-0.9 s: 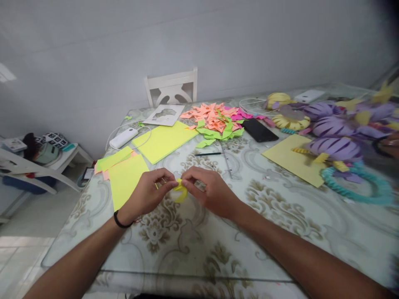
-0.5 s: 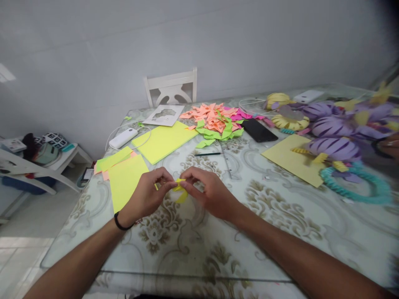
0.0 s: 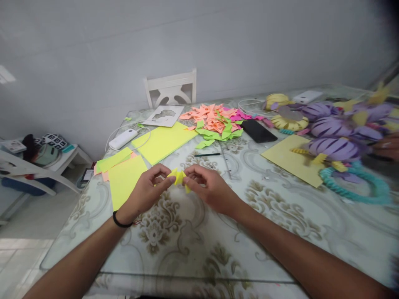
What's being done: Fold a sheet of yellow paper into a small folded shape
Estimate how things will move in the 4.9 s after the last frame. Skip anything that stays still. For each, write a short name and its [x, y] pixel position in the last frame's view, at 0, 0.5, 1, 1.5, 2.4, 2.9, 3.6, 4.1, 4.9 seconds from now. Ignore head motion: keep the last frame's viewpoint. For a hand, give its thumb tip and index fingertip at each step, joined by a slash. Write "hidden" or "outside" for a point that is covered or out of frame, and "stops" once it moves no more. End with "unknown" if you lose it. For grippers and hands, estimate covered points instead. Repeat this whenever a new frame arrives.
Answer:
small folded yellow paper: [178, 178] [178, 181] [178, 181] [177, 191] [177, 185] [173, 195] [174, 186] [179, 177] [183, 192]
left hand: [176, 177]/[171, 178] [179, 182]/[174, 174] [176, 178]/[170, 182] [179, 181]/[175, 184] [179, 182]/[171, 194] [177, 183]/[167, 200] [179, 183]/[171, 193] [180, 183]/[177, 180] [177, 189]/[174, 185]
right hand: [182, 179]/[183, 181] [184, 179]/[185, 183] [183, 177]/[186, 178] [182, 185]/[183, 191] [178, 184]/[185, 194] [175, 195]/[188, 202] [177, 187]/[186, 199] [179, 182]/[193, 192] [181, 186]/[186, 182]

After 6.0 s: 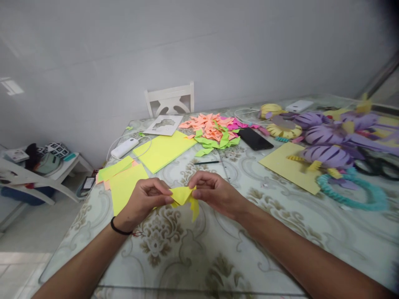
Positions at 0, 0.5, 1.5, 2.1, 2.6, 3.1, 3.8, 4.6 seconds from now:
small folded yellow paper: [183, 196] [184, 196] [181, 190] [181, 188] [181, 186] [181, 189] stops
left hand: [174, 200]/[168, 195] [175, 200]/[171, 195] [177, 193]/[177, 188] [176, 188]/[175, 185] [175, 185]/[173, 183] [175, 187]/[171, 185] [174, 192]/[170, 186] [174, 195]/[172, 189]
right hand: [192, 195]/[191, 188] [189, 197]/[188, 190] [184, 192]/[186, 187] [184, 190]/[187, 185] [186, 188]/[187, 183] [185, 189]/[186, 184] [191, 187]/[190, 184] [188, 191]/[190, 187]

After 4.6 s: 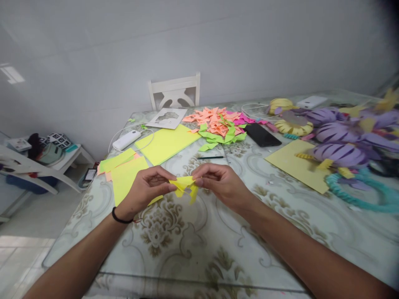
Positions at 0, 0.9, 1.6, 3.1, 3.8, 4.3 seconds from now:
small folded yellow paper: [184, 184] [183, 186] [179, 192] [186, 187] stops
right hand: [192, 184]/[194, 180] [188, 187]/[190, 181] [182, 192]/[182, 187] [190, 189]/[188, 180] [190, 195]/[192, 187] [189, 191]/[190, 186]

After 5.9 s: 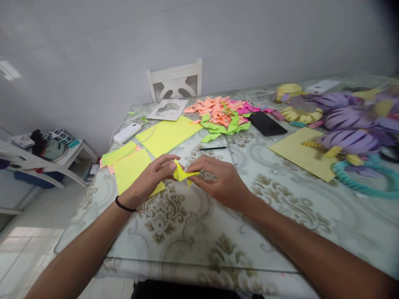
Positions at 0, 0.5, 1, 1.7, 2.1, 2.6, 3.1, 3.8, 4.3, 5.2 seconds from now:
small folded yellow paper: [181, 174] [182, 188] [184, 190] [184, 187] [183, 185] [182, 183] [181, 186] [182, 191] [180, 191] [184, 180]
left hand: [178, 166]/[182, 160] [182, 191]/[181, 184] [185, 188]/[181, 186] [187, 187]/[179, 185] [185, 182]/[176, 183] [184, 180]/[180, 181] [183, 181]/[179, 182] [186, 184]/[181, 184] [185, 184]/[184, 184] [177, 179]/[179, 172]
right hand: [190, 175]/[188, 175] [185, 190]/[185, 188] [184, 188]/[186, 190] [184, 185]/[184, 178] [186, 185]/[181, 177] [185, 184]/[182, 178] [184, 185]/[183, 179] [182, 185]/[185, 184] [184, 184]/[183, 182] [192, 179]/[195, 178]

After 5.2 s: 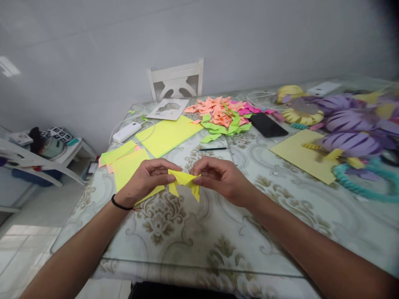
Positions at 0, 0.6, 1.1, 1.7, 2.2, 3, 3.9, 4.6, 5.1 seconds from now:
small folded yellow paper: [184, 180] [185, 181] [185, 202] [185, 197] [187, 181] [183, 178] [185, 173] [181, 179] [180, 183]
left hand: [177, 180]/[179, 172] [177, 178]/[177, 172] [181, 196]/[182, 196] [184, 189]/[183, 194] [184, 181]/[183, 175] [185, 181]/[181, 181] [183, 175]/[183, 175] [179, 177]/[173, 176] [179, 180]/[179, 173]
right hand: [192, 180]/[195, 179] [189, 185]/[192, 179] [187, 199]/[188, 195] [183, 193]/[187, 193] [185, 178]/[187, 177] [186, 187]/[185, 178] [187, 174]/[183, 171] [186, 184]/[182, 175] [187, 183]/[184, 176]

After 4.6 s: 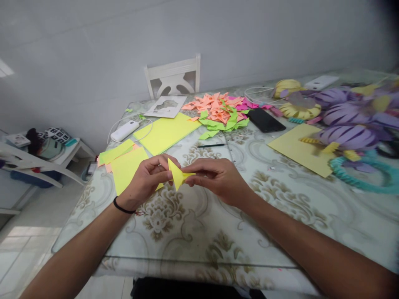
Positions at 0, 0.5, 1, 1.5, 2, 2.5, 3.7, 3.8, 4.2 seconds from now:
small folded yellow paper: [178, 176] [177, 181] [184, 177] [187, 179] [180, 182] [176, 188] [181, 167] stops
left hand: [176, 174]/[170, 173] [176, 178]/[177, 170] [181, 177]/[186, 178] [186, 182]/[187, 178] [186, 180]/[181, 177] [182, 180]/[178, 178] [180, 173]/[180, 171] [182, 174]/[180, 174] [186, 176]/[183, 175]
right hand: [183, 181]/[179, 172] [185, 179]/[182, 174] [185, 172]/[186, 169] [187, 174]/[186, 166] [186, 175]/[186, 181] [186, 177]/[183, 183] [183, 172]/[188, 175] [183, 171]/[189, 176] [180, 176]/[186, 176]

